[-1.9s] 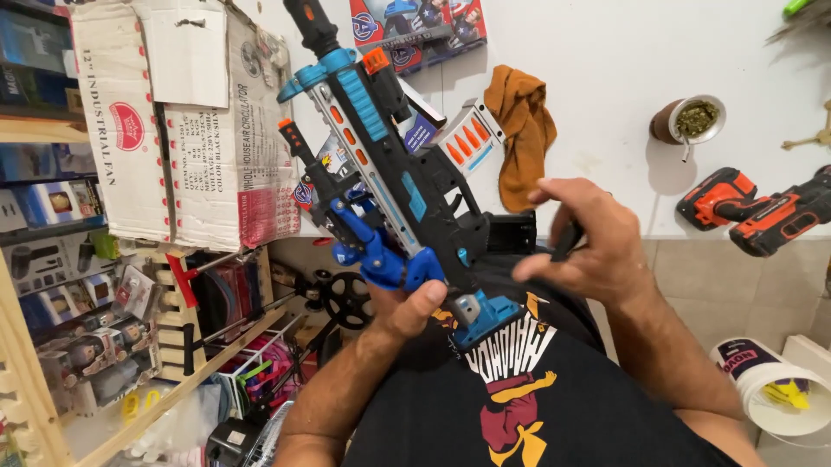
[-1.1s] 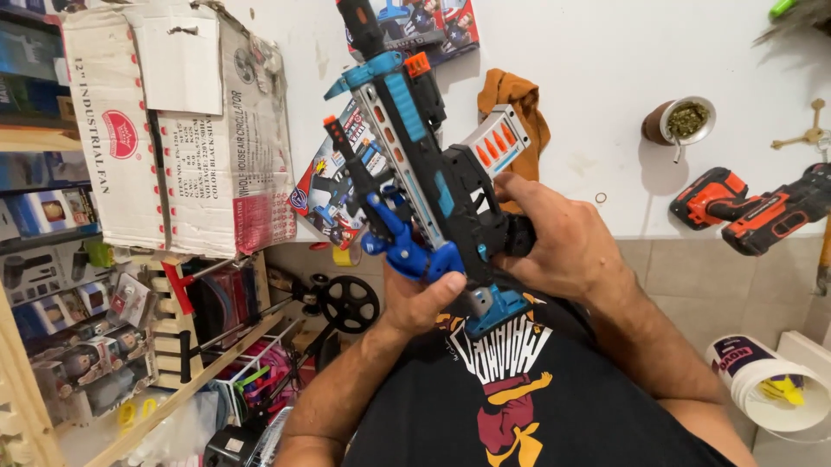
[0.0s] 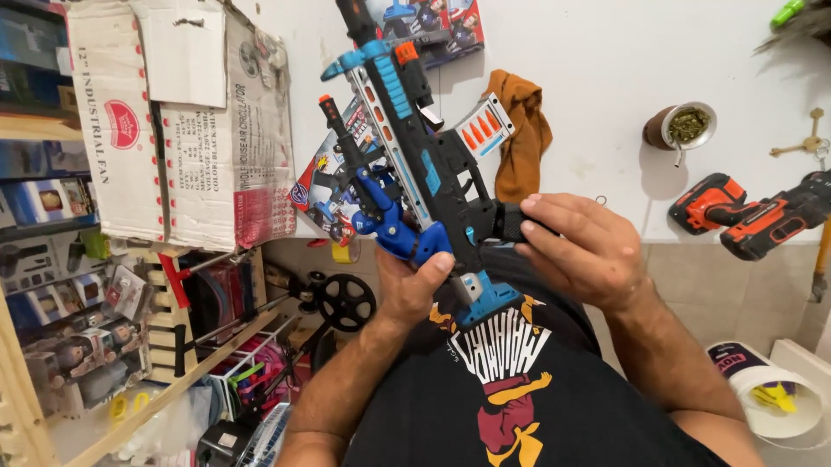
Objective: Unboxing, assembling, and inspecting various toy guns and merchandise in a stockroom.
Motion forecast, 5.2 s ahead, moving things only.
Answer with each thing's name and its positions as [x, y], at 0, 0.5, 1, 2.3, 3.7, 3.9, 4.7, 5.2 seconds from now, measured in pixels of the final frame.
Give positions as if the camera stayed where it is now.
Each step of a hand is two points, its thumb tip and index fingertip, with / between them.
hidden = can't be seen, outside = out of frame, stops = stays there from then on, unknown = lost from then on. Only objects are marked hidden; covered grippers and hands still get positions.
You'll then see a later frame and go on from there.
black and blue toy gun: [428, 175] [428, 176] [420, 173] [515, 181] [529, 178] [531, 186] [574, 174] [574, 174]
Civil War toy gun box: [348, 169] [348, 169] [348, 169] [348, 169] [353, 156] [349, 156] [379, 167] [352, 140]
orange-brown cloth: [521, 130] [521, 130] [521, 130] [521, 130] [521, 130] [521, 130] [503, 128] [507, 94]
left hand: [452, 248]/[432, 238] [458, 252]/[437, 230] [463, 250]/[436, 224] [476, 213]/[454, 184] [333, 230]/[316, 218] [336, 206]/[307, 181] [358, 173]/[341, 161] [343, 169]/[327, 129]
right hand: [518, 243]/[518, 229] [523, 266]/[518, 244] [529, 255]/[529, 200] [528, 248]/[502, 229] [550, 206]/[533, 198] [551, 214]/[532, 210] [503, 183]/[520, 176] [475, 111]/[493, 127]

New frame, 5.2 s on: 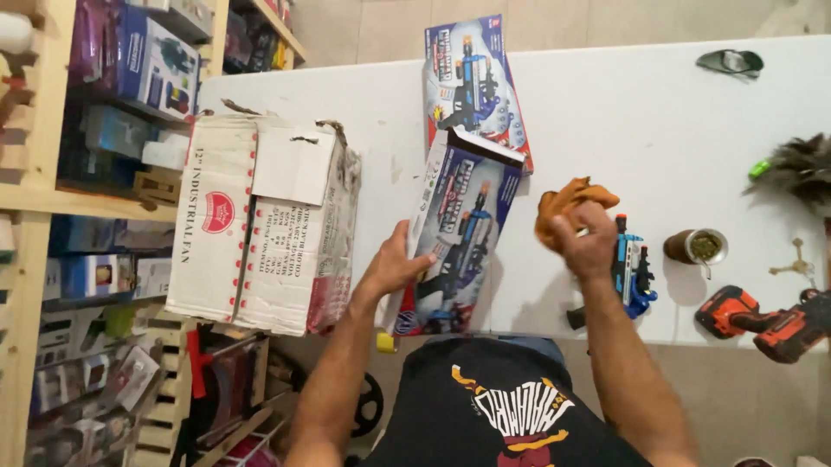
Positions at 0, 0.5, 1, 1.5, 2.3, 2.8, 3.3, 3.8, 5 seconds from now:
Civil War toy gun box: [457, 236] [485, 221] [428, 146] [411, 174] [393, 167] [459, 245] [435, 223] [331, 148] [472, 261]
orange-brown cloth: [571, 208] [483, 179] [427, 237] [509, 217] [498, 197] [427, 108] [378, 123] [536, 197] [556, 177]
left hand: [443, 259]/[420, 225] [452, 262]/[441, 205] [381, 193]/[364, 151] [367, 221]/[360, 175] [401, 287]/[418, 200] [454, 268]/[442, 246] [424, 265]/[404, 229] [313, 211]/[287, 170] [441, 254]/[426, 223]
right hand: [546, 219]/[561, 232] [438, 238]/[445, 205] [411, 300]/[414, 286] [490, 205]/[498, 172] [444, 264]/[466, 226] [404, 198]/[403, 143] [393, 164]/[401, 118] [508, 213]/[508, 207] [487, 272]/[506, 244]

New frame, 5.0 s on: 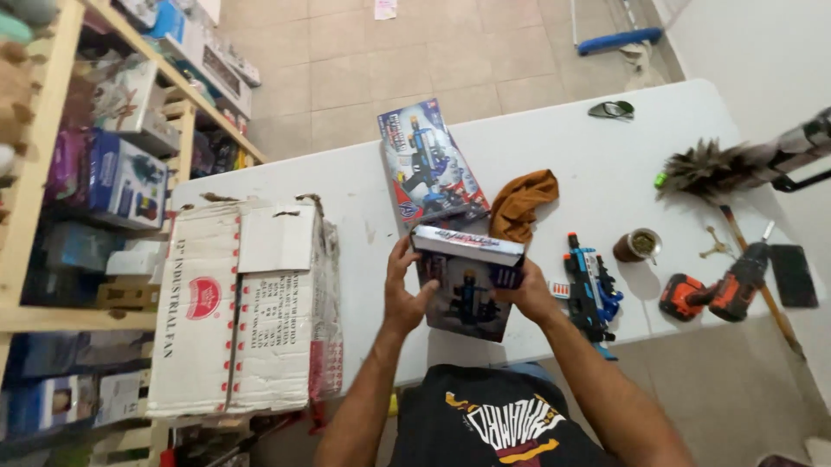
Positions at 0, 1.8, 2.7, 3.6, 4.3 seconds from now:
black and blue toy gun: [588, 293] [590, 277] [435, 300] [430, 304] [423, 313]
Civil War toy gun box: [467, 285] [465, 321] [452, 329] [445, 325] [443, 325]
left hand: [440, 284]/[422, 258] [406, 329]/[426, 288] [402, 328]/[421, 283] [416, 324]/[413, 277] [414, 323]/[415, 279]
right hand: [482, 295]/[492, 268] [647, 325]/[670, 251] [484, 319]/[508, 302] [468, 315]/[474, 313] [467, 344]/[456, 321]

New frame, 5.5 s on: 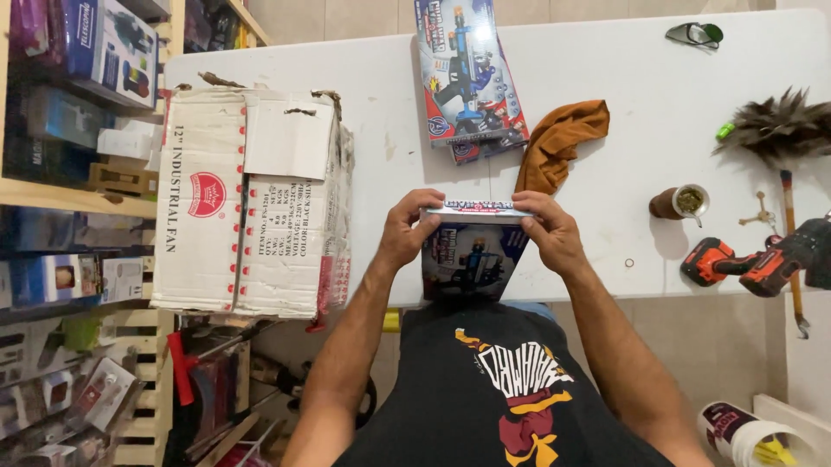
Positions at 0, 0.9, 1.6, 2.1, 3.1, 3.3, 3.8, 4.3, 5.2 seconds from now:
Civil War toy gun box: [473, 249] [512, 232] [516, 204] [532, 183] [644, 96] stops
orange-brown cloth: [560, 140] [560, 140] [560, 140] [560, 140] [560, 140] [558, 144] [494, 172] [556, 134] [614, 176]
Civil War toy gun box: [465, 73] [465, 73] [465, 73] [465, 73] [478, 54] [482, 44] [564, 98] [533, 159] [604, 116]
left hand: [440, 216]/[441, 204] [449, 261]/[443, 242] [447, 223]/[416, 177] [406, 226]/[417, 191] [434, 121]/[420, 142] [433, 107]/[426, 115] [475, 196]/[457, 174] [441, 235]/[425, 192] [495, 221]/[497, 195]
right hand: [521, 219]/[514, 204] [555, 220]/[574, 182] [601, 224]/[611, 208] [609, 226]/[602, 220] [567, 172]/[585, 152] [550, 162]/[559, 131] [496, 205]/[482, 178] [524, 162]/[500, 152] [583, 164]/[646, 124]

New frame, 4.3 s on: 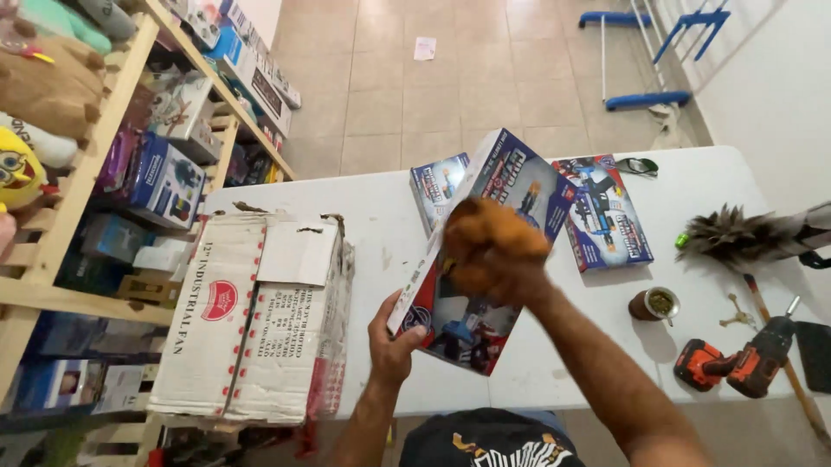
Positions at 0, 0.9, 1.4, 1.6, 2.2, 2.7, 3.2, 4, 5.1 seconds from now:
orange-brown cloth: [491, 240] [559, 271] [555, 273] [488, 261] [556, 230] [586, 241] [565, 247] stops
Civil War toy gun box: [483, 259] [530, 226] [463, 254] [483, 251] [438, 281] [480, 291] [487, 303] [488, 320] [510, 308]
left hand: [420, 326]/[408, 290] [465, 314]/[461, 289] [434, 302]/[403, 267] [440, 303]/[412, 267] [387, 318]/[368, 285] [375, 297]/[380, 276] [389, 296]/[385, 256] [427, 321]/[440, 297] [340, 325]/[334, 258]
right hand: [468, 261]/[454, 254] [531, 264]/[576, 233] [548, 282]/[563, 257] [465, 303]/[448, 269] [538, 236]/[536, 229] [555, 251]/[547, 260] [559, 282]/[540, 288] [559, 316]/[534, 322] [563, 310]/[544, 328]

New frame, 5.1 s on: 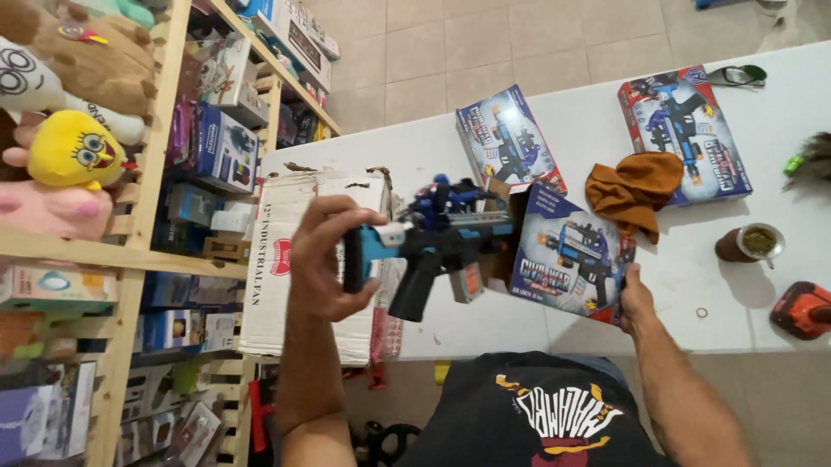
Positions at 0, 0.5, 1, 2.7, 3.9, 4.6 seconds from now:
Civil War toy gun box: [567, 257] [566, 277] stops
black and blue toy gun: [435, 243] [426, 229] [552, 246] [574, 210] [491, 179] [454, 222]
feather duster: [814, 162] [814, 162] [814, 162] hidden [482, 239] [497, 158]
left hand: [384, 280]/[372, 214] [380, 247]/[348, 190] [529, 284]/[500, 234] [573, 231]/[549, 215] [465, 246]/[459, 240] [452, 224]/[430, 208]
right hand: [630, 256]/[607, 277] [638, 273]/[641, 285] [582, 262]/[575, 258] unknown

